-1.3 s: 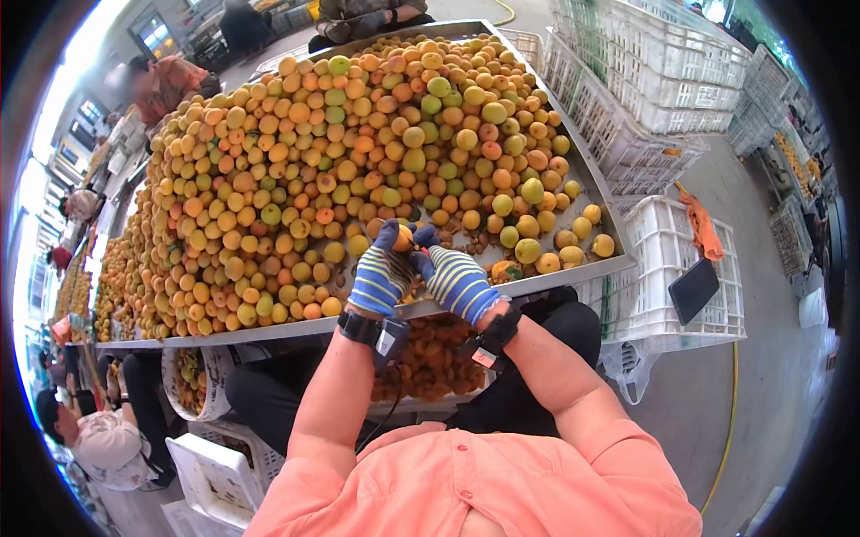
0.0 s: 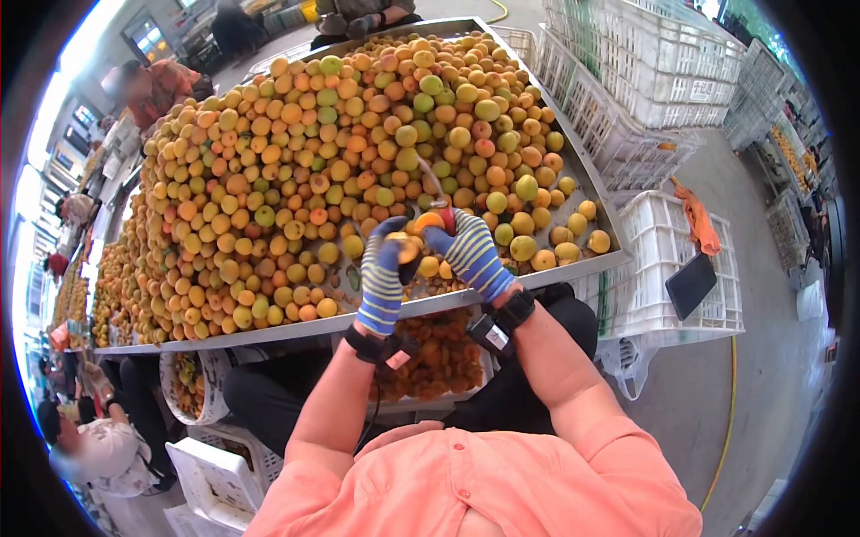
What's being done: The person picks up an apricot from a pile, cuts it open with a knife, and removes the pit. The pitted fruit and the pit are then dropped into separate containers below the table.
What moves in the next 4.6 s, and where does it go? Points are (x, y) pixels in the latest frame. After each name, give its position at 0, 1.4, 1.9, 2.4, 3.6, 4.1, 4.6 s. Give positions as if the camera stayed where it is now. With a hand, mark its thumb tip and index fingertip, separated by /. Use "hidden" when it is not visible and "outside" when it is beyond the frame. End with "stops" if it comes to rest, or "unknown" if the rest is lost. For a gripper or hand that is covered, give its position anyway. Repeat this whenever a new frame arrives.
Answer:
curved knife with red handle: (438, 199) (512, 178) (509, 186) (528, 177) (512, 172) (509, 168) (480, 177)
orange apricot: (411, 240) (448, 260) (425, 257) (402, 255) (373, 259) (401, 333) hidden
left hand: (393, 239)/(400, 223) (428, 233)/(454, 245) (431, 221)/(444, 243) (394, 229)/(413, 237) (364, 241)/(377, 237) (414, 302)/(421, 325) (427, 321)/(434, 323)
right hand: (424, 229)/(433, 222) (493, 182)/(476, 214) (495, 180)/(487, 212) (518, 168)/(508, 193) (501, 171)/(498, 199) (497, 171)/(492, 193) (467, 189)/(464, 201)

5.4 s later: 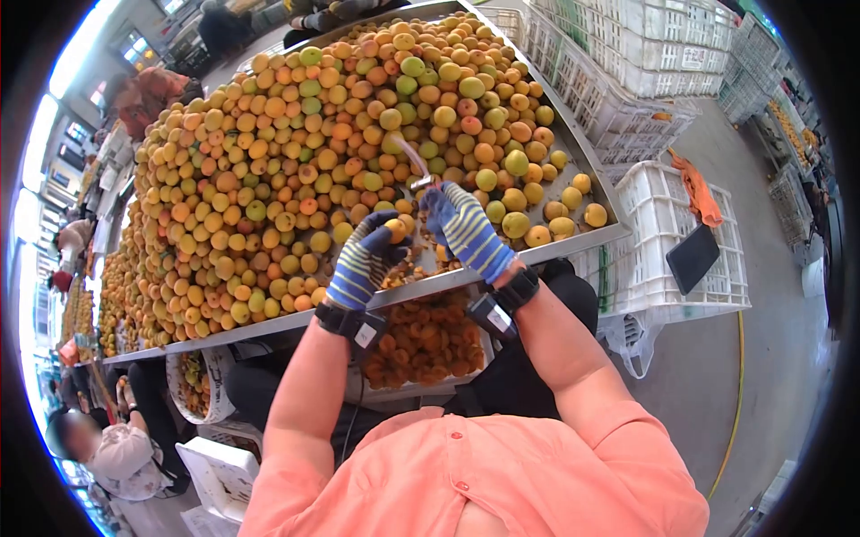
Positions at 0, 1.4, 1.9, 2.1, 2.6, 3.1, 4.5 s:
curved knife with red handle: (421, 176) (381, 216) (388, 225) (389, 224) (389, 226) (387, 224) (382, 236)
yellow-orange apricot: (395, 231) (383, 226) (373, 222) (377, 223) (378, 220) (373, 217) (363, 228)
left hand: (386, 230)/(393, 216) (365, 214)/(385, 212) (356, 215)/(376, 207) (365, 211)/(374, 203) (365, 213)/(386, 199) (355, 214)/(383, 207) (372, 224)/(361, 202)
right hand: (430, 199)/(421, 205) (403, 218)/(410, 251) (396, 243)/(398, 251) (397, 243)/(406, 253) (396, 244)/(409, 251) (397, 244)/(409, 246) (382, 257)/(394, 276)

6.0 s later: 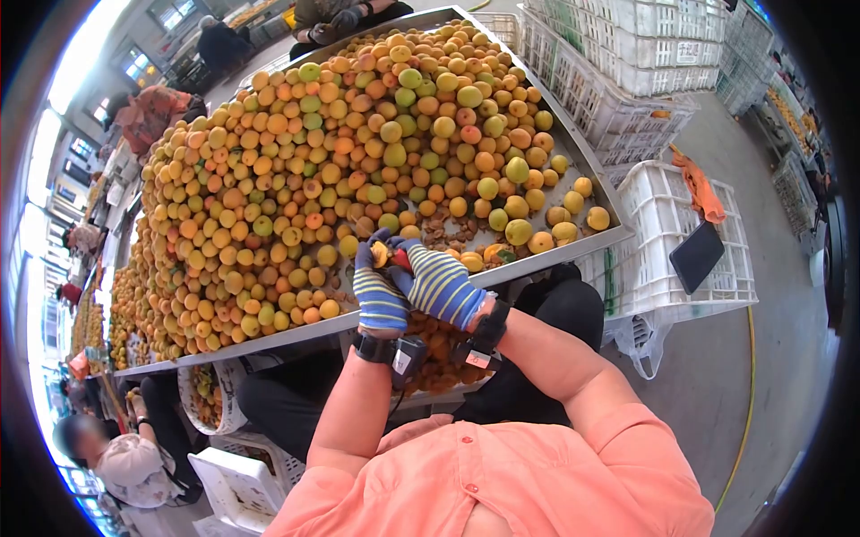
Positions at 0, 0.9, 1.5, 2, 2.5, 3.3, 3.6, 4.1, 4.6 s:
curved knife with red handle: (395, 254) (426, 193) (484, 163) (482, 167) (461, 174) (476, 160) (465, 167) (472, 174) (421, 194)
yellow-orange apricot: (380, 254) (394, 257) (438, 267) (438, 270) (434, 284) (426, 313) hidden hidden hidden
yellow-orange apricot: (472, 262) (472, 262) (472, 262) (472, 262) (472, 262) (472, 262) (472, 262) (438, 250) (399, 237)
left hand: (365, 241)/(385, 230) (368, 232)/(398, 249) (419, 248)/(432, 253) (446, 270)/(429, 242) (443, 256)/(425, 230) (430, 290)/(440, 303) (432, 332)/(429, 328) (465, 262)/(481, 249) (385, 241)/(403, 217)
right hand: (394, 270)/(401, 247) (411, 207)/(414, 221) (467, 167)/(456, 205) (465, 174)/(452, 209) (445, 176)/(436, 211) (458, 165)/(462, 176) (451, 180)/(459, 199) (457, 177)/(470, 181) (431, 214)/(422, 216)

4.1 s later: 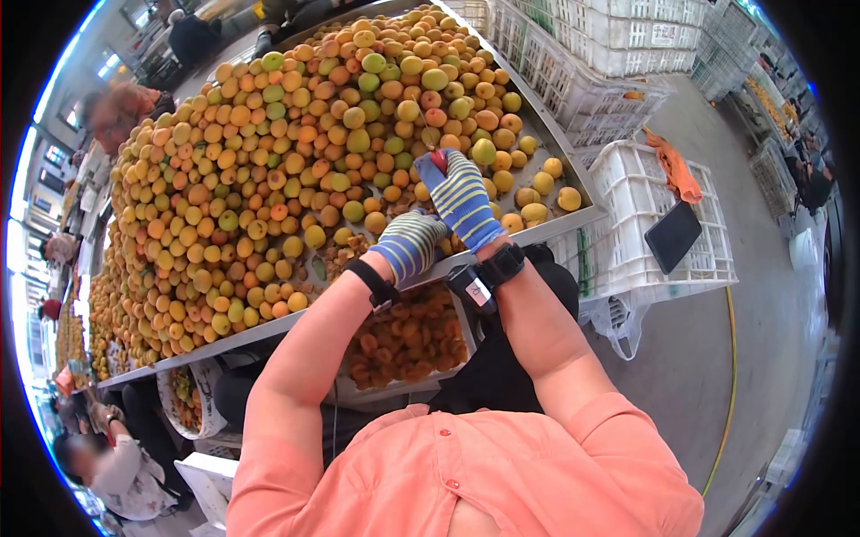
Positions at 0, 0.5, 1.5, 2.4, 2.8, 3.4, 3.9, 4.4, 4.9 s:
curved knife with red handle: (435, 156) (381, 178) (365, 208) (355, 217) (357, 212) (365, 214) (363, 218) (365, 215) (372, 226)
yellow-orange apricot: (401, 235) (360, 223) (352, 228) (349, 224) (352, 218) (357, 215) (356, 221) (354, 212) (363, 221)
left hand: (432, 246)/(448, 233) (346, 228)/(364, 203) (338, 225)/(349, 208) (339, 222)/(359, 212) (342, 215)/(359, 207) (342, 208)/(374, 199) (341, 217)/(360, 210) (343, 207)/(359, 204) (349, 205)/(371, 220)
right hand: (419, 160)/(433, 163) (392, 198)/(383, 200) (371, 226)/(366, 228) (365, 231)/(366, 248) (367, 235)/(369, 243) (375, 235)/(384, 245) (373, 238)/(378, 239) (375, 235)/(390, 241) (370, 242)/(372, 239)

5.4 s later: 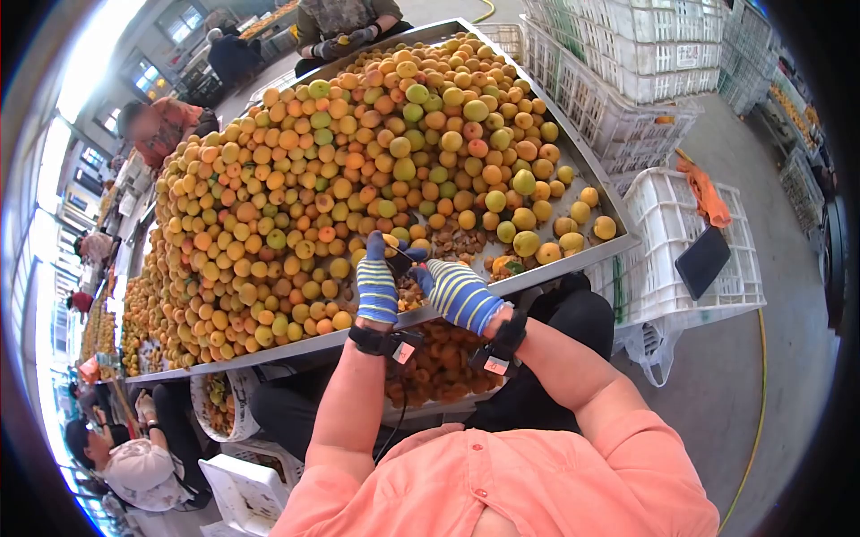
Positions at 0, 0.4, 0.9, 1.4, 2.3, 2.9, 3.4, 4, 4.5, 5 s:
curved knife with red handle: (404, 255) (422, 235) (431, 240) (419, 249) (498, 182) (508, 187) (470, 173) (436, 202) (451, 189) (452, 189)
yellow-orange apricot: (388, 246) (380, 257) (407, 238) (389, 244) (443, 275) (447, 268) (423, 256) (459, 319) hidden hidden
left hand: (375, 232)/(393, 242) (362, 243)/(390, 256) (401, 247)/(426, 245) (373, 243)/(397, 230) (428, 255)/(441, 263) (454, 264)/(427, 243) (396, 236)/(428, 254) (454, 302)/(462, 317) (459, 319)/(460, 318) (469, 274)/(463, 255)
right hand: (413, 273)/(425, 276) (410, 271)/(427, 259) (415, 251)/(424, 251) (407, 262)/(413, 251) (470, 187)/(463, 217) (493, 184)/(489, 221) (449, 189)/(451, 213) (429, 225)/(439, 218) (449, 210)/(463, 207) (449, 208)/(462, 204)

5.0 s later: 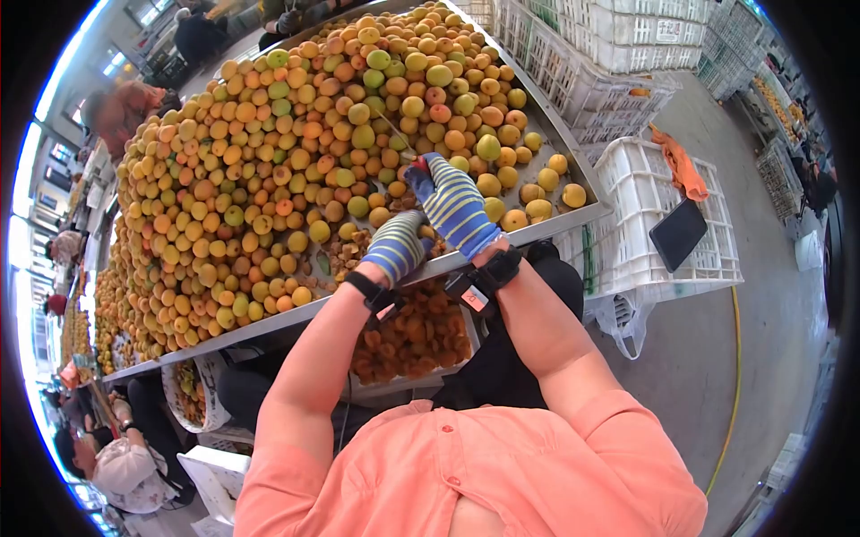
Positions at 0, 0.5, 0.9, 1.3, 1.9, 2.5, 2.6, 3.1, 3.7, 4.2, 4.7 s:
curved knife with red handle: (410, 152) (361, 205) (360, 208) (368, 204) (356, 214) (351, 212) (352, 214) (356, 218) (364, 223) (359, 231) (414, 150)
orange apricot: (427, 234) (354, 228) (356, 230) (349, 224) (340, 214) (342, 213) (343, 216) (348, 217) (351, 219) (325, 216) (376, 262)
left hand: (430, 243)/(424, 223) (335, 228)/(353, 210) (341, 231)/(353, 213) (334, 225)/(345, 209) (331, 216)/(332, 198) (323, 210)/(357, 201) (326, 208)/(355, 198) (324, 211)/(363, 203) (337, 209)/(350, 202) (316, 233)/(327, 213) (348, 231)/(381, 244)
right hand: (406, 171)/(421, 167) (374, 221)/(380, 218) (370, 226)/(379, 218) (373, 227)/(374, 224) (371, 237)/(385, 237) (366, 235)/(384, 234) (368, 239)/(386, 237) (372, 239)/(390, 235) (370, 244)/(389, 241) (366, 246)/(379, 259) (400, 160)/(399, 195)

